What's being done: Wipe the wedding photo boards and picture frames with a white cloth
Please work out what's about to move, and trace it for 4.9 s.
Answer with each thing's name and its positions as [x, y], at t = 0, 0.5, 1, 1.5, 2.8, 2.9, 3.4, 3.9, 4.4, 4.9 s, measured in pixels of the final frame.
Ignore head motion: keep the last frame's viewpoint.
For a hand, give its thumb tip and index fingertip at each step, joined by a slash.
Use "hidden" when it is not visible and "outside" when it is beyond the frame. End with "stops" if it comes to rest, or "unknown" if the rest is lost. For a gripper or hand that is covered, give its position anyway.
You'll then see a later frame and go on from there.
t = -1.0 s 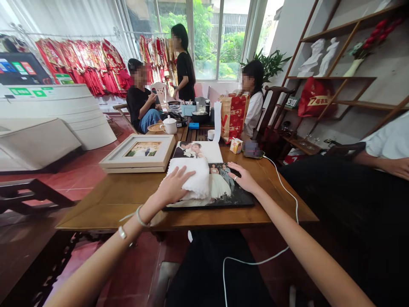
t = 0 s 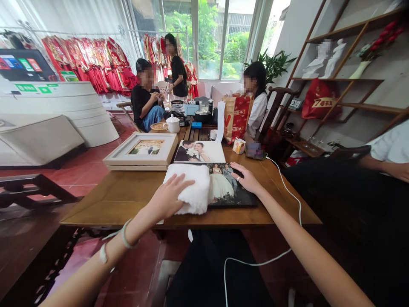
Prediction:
white cloth: [187, 188] [188, 168] [187, 202] [192, 167] [201, 168] [202, 179] [208, 181] [211, 166] [215, 199] [216, 170]
left hand: [176, 200]/[193, 182] [182, 176]/[192, 165] [173, 223]/[194, 196] [195, 176]/[199, 165] [201, 180]/[206, 167] [202, 194]/[209, 176] [210, 196]/[214, 177] [213, 177]/[215, 165] [215, 224]/[222, 194] [218, 180]/[221, 168]

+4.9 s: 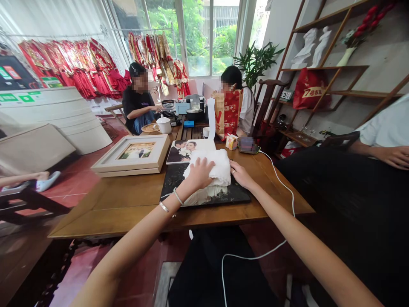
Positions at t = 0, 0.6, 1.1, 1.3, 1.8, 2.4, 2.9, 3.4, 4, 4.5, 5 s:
white cloth: [209, 168] [215, 202] [200, 167] [196, 166] [189, 198] [181, 166] [175, 201] [184, 168] [185, 197] [194, 168] [202, 191]
left hand: [211, 179]/[214, 166] [214, 227]/[221, 198] [205, 176]/[204, 165] [198, 175]/[199, 165] [180, 220]/[194, 192] [176, 176]/[184, 164] [160, 226]/[179, 197] [186, 179]/[189, 166] [184, 219]/[192, 195] [200, 177]/[202, 161] [205, 209]/[211, 184]

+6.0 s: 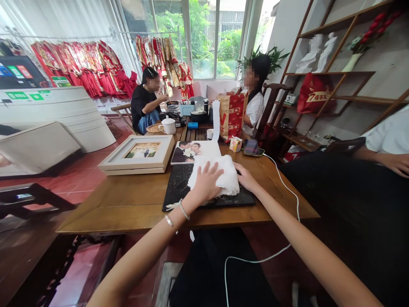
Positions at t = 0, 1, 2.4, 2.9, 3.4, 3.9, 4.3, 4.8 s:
white cloth: [214, 175] [214, 170] [202, 195] [189, 166] [181, 202] [212, 170] [215, 182] [180, 203]
left hand: [220, 188]/[223, 172] [221, 183]/[221, 168] [204, 215]/[211, 192] [192, 175]/[195, 164] [172, 226]/[189, 197] [215, 184]/[219, 169] [214, 201]/[223, 183] [172, 228]/[190, 200]

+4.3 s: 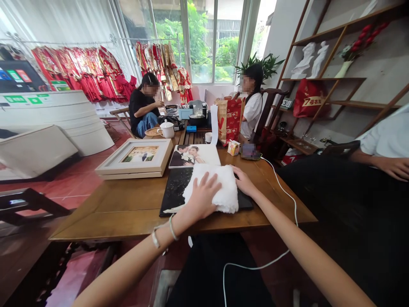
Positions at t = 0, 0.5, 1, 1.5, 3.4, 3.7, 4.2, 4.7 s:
white cloth: [213, 187] [177, 208] [177, 185] [135, 207] [129, 206] stops
white wedding photo board: [195, 155] [195, 155] [195, 155] [195, 155] [199, 135] [205, 159] [210, 182] [210, 183]
left hand: [212, 205]/[221, 187] [169, 234]/[188, 205] [174, 198]/[186, 182] [139, 219]/[147, 197] [187, 141]/[173, 135] [189, 164]/[172, 155] [197, 187]/[179, 178] [197, 190]/[180, 189]
right hand: [230, 177]/[223, 168] [229, 175]/[223, 168] [228, 175]/[224, 167] [228, 175]/[231, 164] [224, 136]/[226, 131] [236, 161]/[236, 152] [233, 184]/[235, 176] [232, 186]/[234, 179]

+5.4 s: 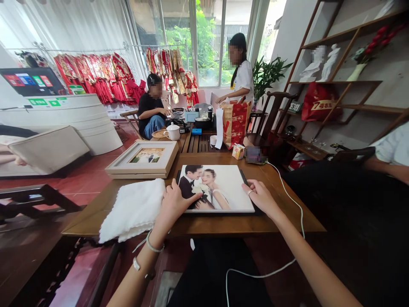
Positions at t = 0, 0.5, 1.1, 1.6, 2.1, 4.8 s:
dark wedding photo board: [215, 190] [214, 187] [209, 168] [207, 162] [208, 161] hidden
white wedding photo board: [214, 188] [212, 185] [207, 165] [205, 160] [206, 158] hidden
wooden frame with golden wedding photo: [144, 156] [144, 156] [144, 156] [144, 156] [144, 156] [191, 160]
left hand: [200, 194]/[177, 183] [189, 177]/[180, 182] [191, 158]/[180, 161] [188, 155]/[182, 154] [188, 156]/[182, 155] [159, 165]/[155, 174]
right hand: [243, 186]/[245, 183] [242, 179]/[246, 189] [232, 158]/[232, 162] unknown

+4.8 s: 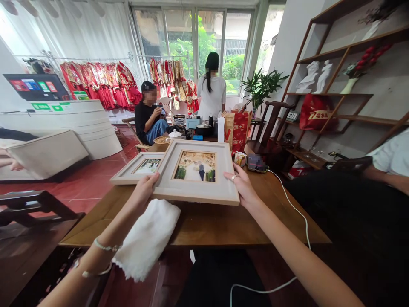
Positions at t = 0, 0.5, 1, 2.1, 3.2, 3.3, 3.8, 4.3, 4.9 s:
white cloth: [148, 236] [148, 236] [148, 236] [148, 236] [196, 197] [196, 193] [195, 235] [197, 191] [199, 236]
wooden frame with golden wedding photo: [196, 168] [231, 216] [225, 215] [222, 208] stops
left hand: [164, 172]/[160, 181] [194, 238]/[188, 244] [194, 236]/[187, 244] [165, 226]/[160, 221] [195, 214]/[207, 190] [195, 209]/[207, 188] [198, 265]/[212, 222] [208, 201]/[210, 184] [230, 273]/[222, 223]
right hand: [226, 172]/[228, 162] [265, 219]/[263, 203] [254, 210]/[251, 203] [252, 193]/[248, 190] [249, 201]/[238, 191] stops

